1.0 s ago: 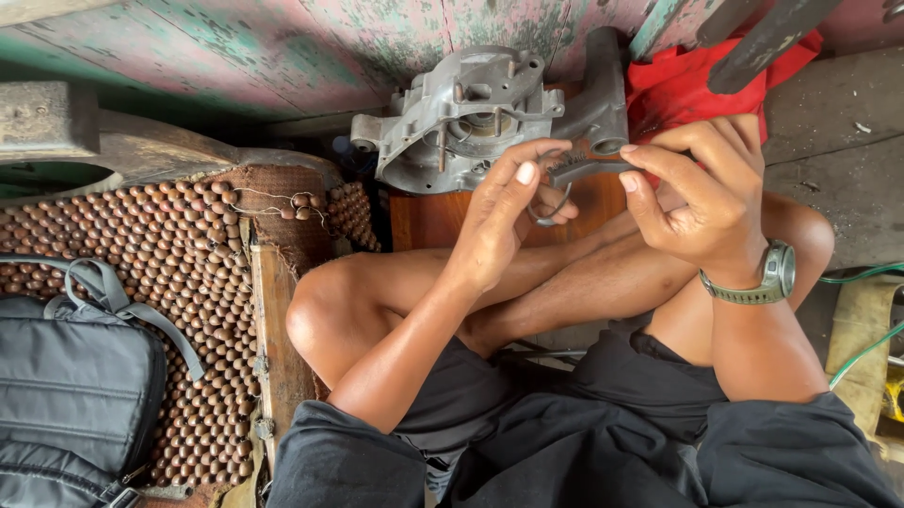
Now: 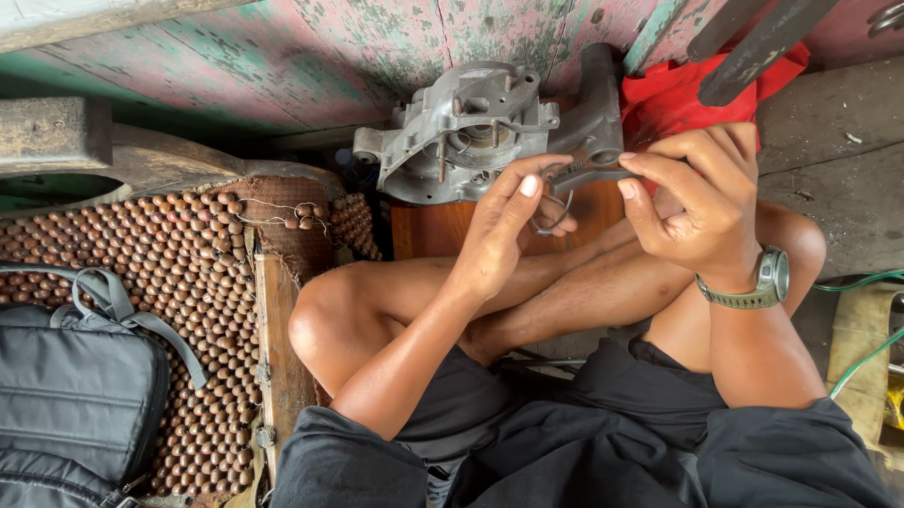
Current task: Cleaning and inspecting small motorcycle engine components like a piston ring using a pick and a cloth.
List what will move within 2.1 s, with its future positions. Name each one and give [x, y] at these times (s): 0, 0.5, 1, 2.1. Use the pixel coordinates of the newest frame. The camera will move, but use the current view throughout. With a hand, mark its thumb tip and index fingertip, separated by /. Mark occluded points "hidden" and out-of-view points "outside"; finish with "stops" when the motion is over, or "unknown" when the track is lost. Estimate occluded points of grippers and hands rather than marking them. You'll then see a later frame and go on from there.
left hand: [531, 181]/[563, 161] [528, 183]/[554, 158] [533, 185]/[556, 160] [543, 197]/[558, 163]

